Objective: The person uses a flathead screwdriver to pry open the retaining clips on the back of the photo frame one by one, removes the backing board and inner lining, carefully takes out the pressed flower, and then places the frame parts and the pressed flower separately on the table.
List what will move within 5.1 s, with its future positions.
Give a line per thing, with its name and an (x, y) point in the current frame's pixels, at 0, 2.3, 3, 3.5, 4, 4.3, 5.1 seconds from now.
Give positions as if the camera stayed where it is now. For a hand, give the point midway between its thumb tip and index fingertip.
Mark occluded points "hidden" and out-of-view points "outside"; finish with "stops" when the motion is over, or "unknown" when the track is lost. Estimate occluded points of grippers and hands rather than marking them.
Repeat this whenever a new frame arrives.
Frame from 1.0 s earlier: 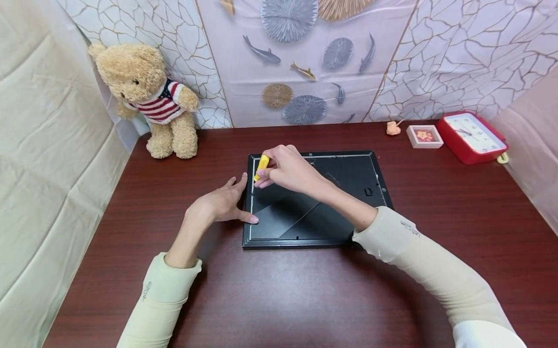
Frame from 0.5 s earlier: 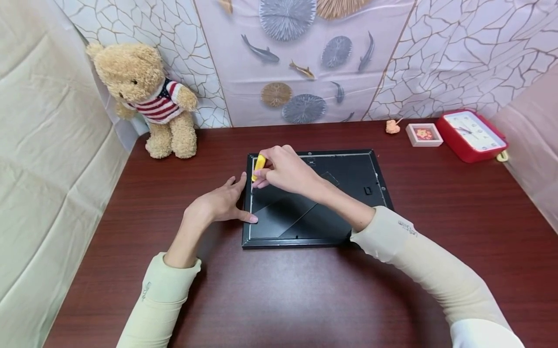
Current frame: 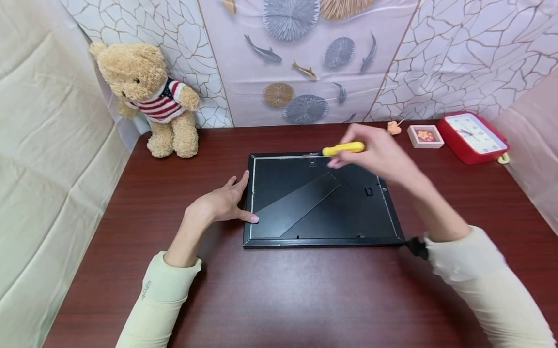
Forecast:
yellow-handled screwdriver: (335, 150) hidden (482, 195) stops

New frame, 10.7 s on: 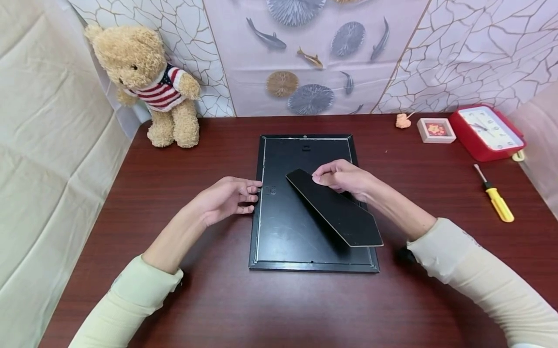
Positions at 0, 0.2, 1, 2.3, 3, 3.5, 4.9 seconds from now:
right hand: (317, 182) (317, 182) (315, 180) (360, 188) stops

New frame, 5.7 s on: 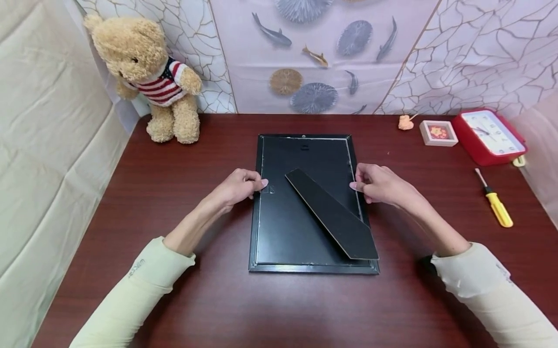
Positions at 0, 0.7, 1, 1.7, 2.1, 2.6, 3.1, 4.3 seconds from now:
black backing board with stand: (309, 197) (306, 196) (291, 193) (290, 197) (289, 198) (287, 195) (288, 183) (354, 182)
left hand: (269, 188) (265, 188) (252, 185) (249, 190) (249, 191) (248, 189) (248, 174) (311, 176)
right hand: (359, 187) (358, 187) (359, 187) (340, 189) (341, 191) (339, 187) (337, 172) (412, 162)

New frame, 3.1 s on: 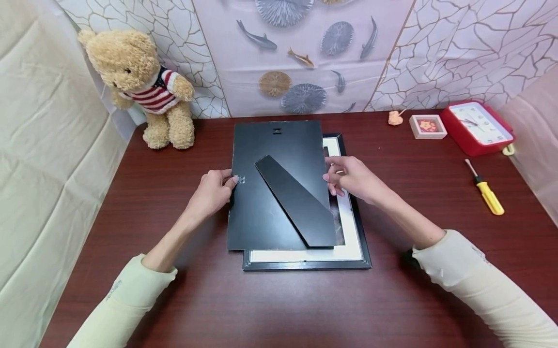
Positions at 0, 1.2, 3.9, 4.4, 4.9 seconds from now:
black backing board with stand: (282, 183) (347, 178) (443, 209) stops
left hand: (242, 175) (303, 174) (408, 203) (408, 201) (355, 166)
right hand: (328, 169) (400, 156) unknown

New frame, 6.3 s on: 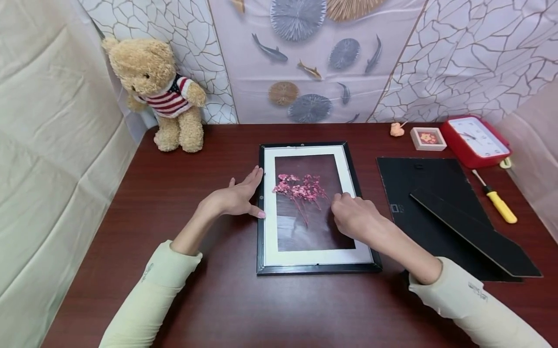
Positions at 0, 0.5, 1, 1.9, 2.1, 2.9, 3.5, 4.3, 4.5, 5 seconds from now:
dark pink pressed flower sprig: (315, 189) (315, 189) (315, 189) (315, 189) (319, 183) (363, 138) (377, 131) stops
right hand: (343, 214) (344, 217) (345, 218) (346, 218) (350, 212) (383, 167) (396, 152) unknown

